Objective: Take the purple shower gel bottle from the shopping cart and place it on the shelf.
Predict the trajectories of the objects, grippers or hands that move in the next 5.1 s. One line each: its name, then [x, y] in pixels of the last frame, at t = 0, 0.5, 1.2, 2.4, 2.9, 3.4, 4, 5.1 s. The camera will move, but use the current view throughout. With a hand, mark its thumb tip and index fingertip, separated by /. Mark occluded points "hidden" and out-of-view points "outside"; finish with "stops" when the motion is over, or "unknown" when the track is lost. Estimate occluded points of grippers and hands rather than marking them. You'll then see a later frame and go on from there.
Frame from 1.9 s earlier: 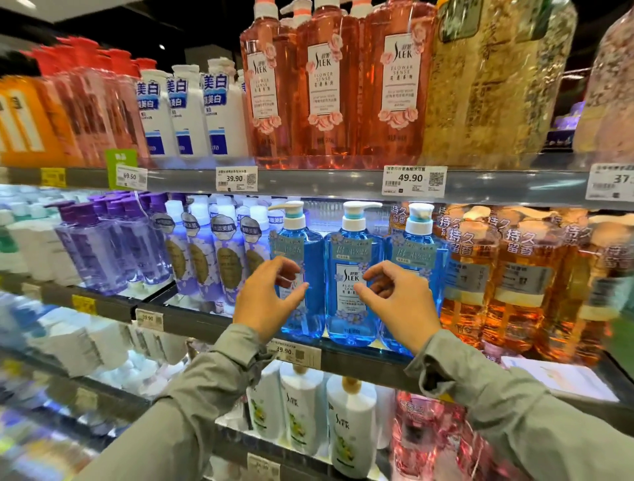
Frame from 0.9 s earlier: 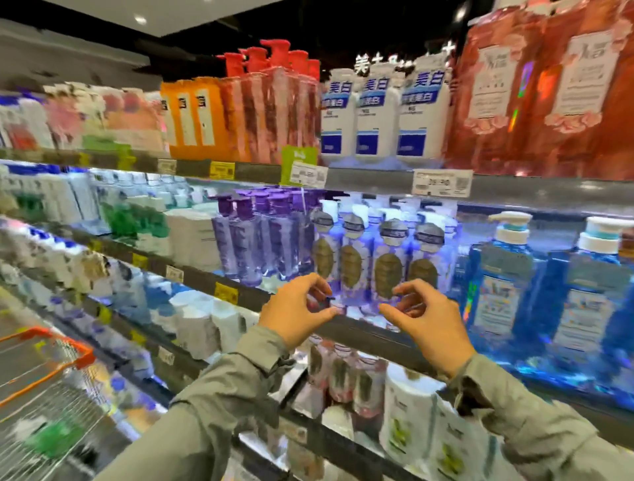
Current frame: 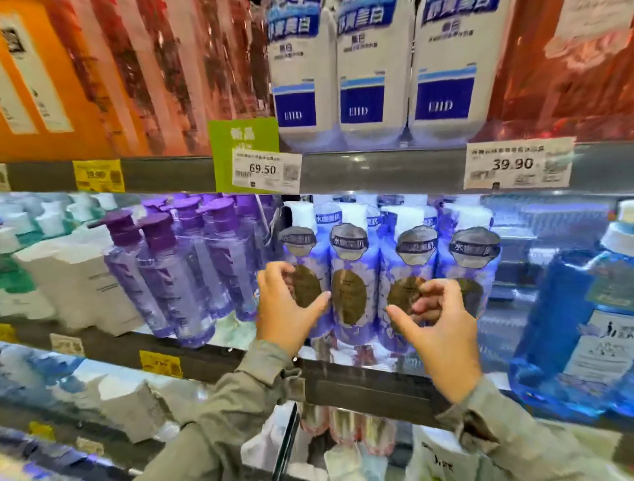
lavender bottle with gold oval label: [303, 278] [308, 276] [298, 289] [288, 292] [284, 291] [284, 292] [281, 298] [284, 298]
lavender bottle with gold oval label: [353, 281] [353, 281] [353, 281] [355, 282] [344, 286] [339, 290] [334, 303] [334, 299]
left hand: [326, 294]/[294, 273] [332, 301]/[299, 267] [320, 320]/[294, 281] [316, 271]/[294, 242] [309, 269]/[291, 238] [308, 269]/[290, 238] [306, 278]/[291, 244] [445, 289]/[402, 232]
right hand: [387, 307]/[419, 293] [380, 327]/[410, 310] [338, 335]/[361, 311] [330, 264]/[366, 227] [315, 273]/[356, 229] [307, 279]/[349, 239] [302, 293]/[347, 243] [443, 271]/[498, 224]

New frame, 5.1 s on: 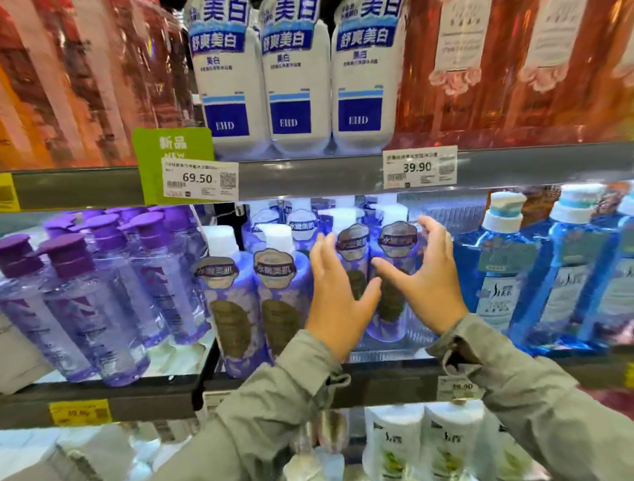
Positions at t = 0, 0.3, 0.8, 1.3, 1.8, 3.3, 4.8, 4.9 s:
lavender bottle with gold oval label: [349, 273] [348, 272] [347, 274] [352, 290] [355, 298] [354, 309] stops
lavender bottle with gold oval label: [393, 278] [392, 276] [391, 277] [399, 289] [404, 297] [343, 326] hidden hidden
left hand: [379, 278]/[338, 232] [374, 263]/[328, 227] [366, 264]/[328, 229] [372, 277]/[333, 237] [378, 284]/[344, 245] [170, 330]/[154, 314] [107, 295]/[76, 260] [105, 295]/[75, 259]
right hand: [375, 263]/[413, 218] [370, 260]/[399, 225] [373, 261]/[395, 230] [379, 273]/[400, 239] [384, 282]/[402, 248] [195, 317]/[216, 283] [133, 293]/[185, 258] [134, 299]/[181, 262]

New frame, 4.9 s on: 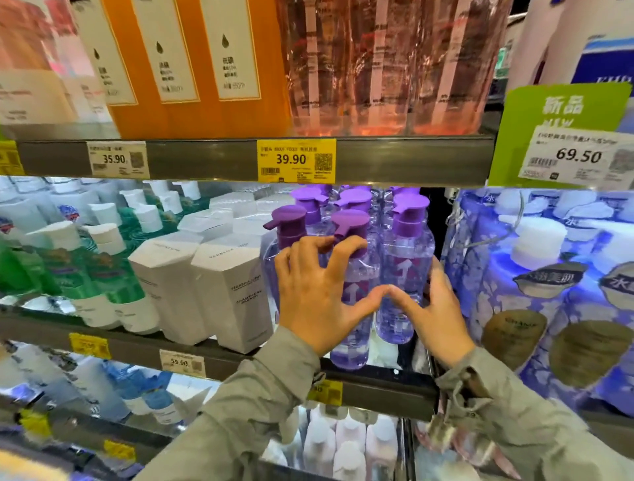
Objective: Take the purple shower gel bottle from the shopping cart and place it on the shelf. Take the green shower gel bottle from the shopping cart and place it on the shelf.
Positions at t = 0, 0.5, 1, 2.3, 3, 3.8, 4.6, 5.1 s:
clear purple pump bottle: [403, 272] [407, 294] [411, 304] [413, 309] [408, 305] hidden hidden hidden
left hand: [387, 283]/[356, 239] [387, 289]/[358, 239] [369, 308]/[362, 251] [358, 308]/[353, 253] [288, 335]/[283, 303] outside unknown
right hand: [386, 286]/[411, 248] [387, 308]/[413, 260] [391, 323]/[416, 273] [390, 322]/[414, 280] [326, 346]/[341, 323] [9, 464]/[11, 428] outside outside

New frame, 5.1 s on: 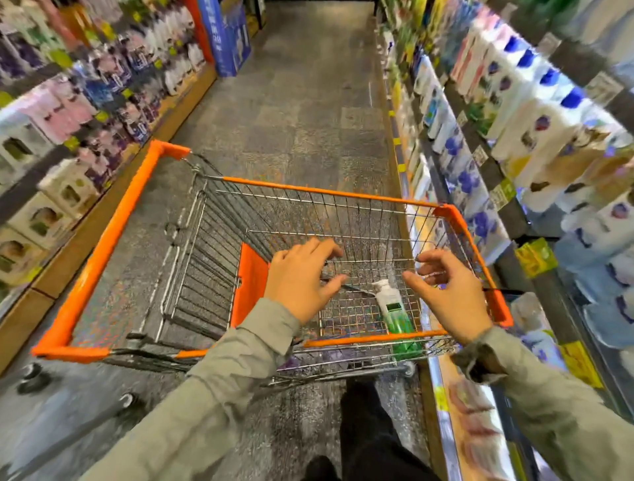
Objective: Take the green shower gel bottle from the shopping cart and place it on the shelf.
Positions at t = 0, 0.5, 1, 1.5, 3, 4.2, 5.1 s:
green and white Safeguard pump bottle: [396, 319] [396, 319] [396, 319] [396, 319] [380, 282] [453, 241] outside
left hand: [346, 274]/[340, 254] [347, 248]/[341, 236] [358, 271]/[355, 264] [364, 287]/[361, 280] [353, 277]/[350, 266] [385, 232]/[387, 207] [609, 179]/[621, 146]
right hand: [402, 273]/[414, 260] [389, 247]/[399, 233] [381, 283]/[388, 271] [374, 298]/[395, 283] [368, 283]/[386, 268] [418, 232]/[472, 195] outside

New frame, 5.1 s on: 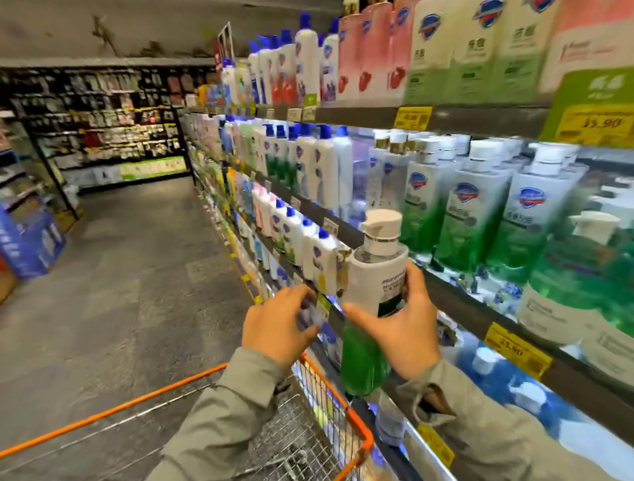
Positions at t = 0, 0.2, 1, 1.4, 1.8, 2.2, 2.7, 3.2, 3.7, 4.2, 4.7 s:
green and white Safeguard pump bottle: [373, 307] [418, 278] [483, 216] [490, 222] [498, 227] [503, 230] [508, 226] [511, 228] [511, 223] [507, 217] [494, 224]
left hand: [321, 323]/[316, 298] [361, 302]/[357, 280] [432, 244]/[432, 227] [434, 242]/[435, 228] [443, 241]/[444, 227] [440, 240]/[439, 227] [444, 237]/[444, 224] [424, 220]/[415, 192] [434, 221]/[410, 193] [433, 222]/[405, 192] [425, 225]/[397, 192]
right hand: [340, 310]/[382, 256] [384, 283]/[425, 235] [451, 224]/[505, 181] [463, 227]/[511, 191] [465, 225]/[536, 198] [478, 231]/[543, 200] [505, 230]/[545, 213] [514, 230]/[555, 212] [509, 228]/[547, 212] [505, 223]/[544, 205] [492, 234]/[532, 213]

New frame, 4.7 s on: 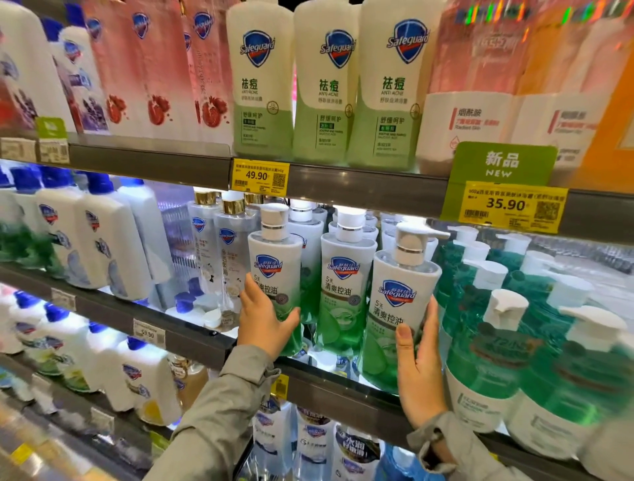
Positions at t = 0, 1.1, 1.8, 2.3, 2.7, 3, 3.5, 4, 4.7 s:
green and white Safeguard pump bottle: [398, 312] [404, 323] stops
green and white Safeguard pump bottle: [345, 283] [345, 283] [343, 279] [340, 285] [334, 295] [329, 301] stops
left hand: [298, 309]/[248, 270] [301, 332]/[259, 305] [370, 325]/[318, 280] [367, 321]/[315, 286] [360, 333]/[310, 295] [358, 339]/[304, 301] [358, 342]/[308, 304] [344, 365]/[306, 315] [328, 384]/[318, 354]
right hand: [400, 326]/[428, 289] [409, 335]/[438, 303] [417, 340]/[442, 301] [417, 341]/[440, 302] [404, 338]/[439, 301] [404, 341]/[438, 304] [403, 339]/[431, 308] [391, 364]/[431, 322] [360, 395]/[365, 383]

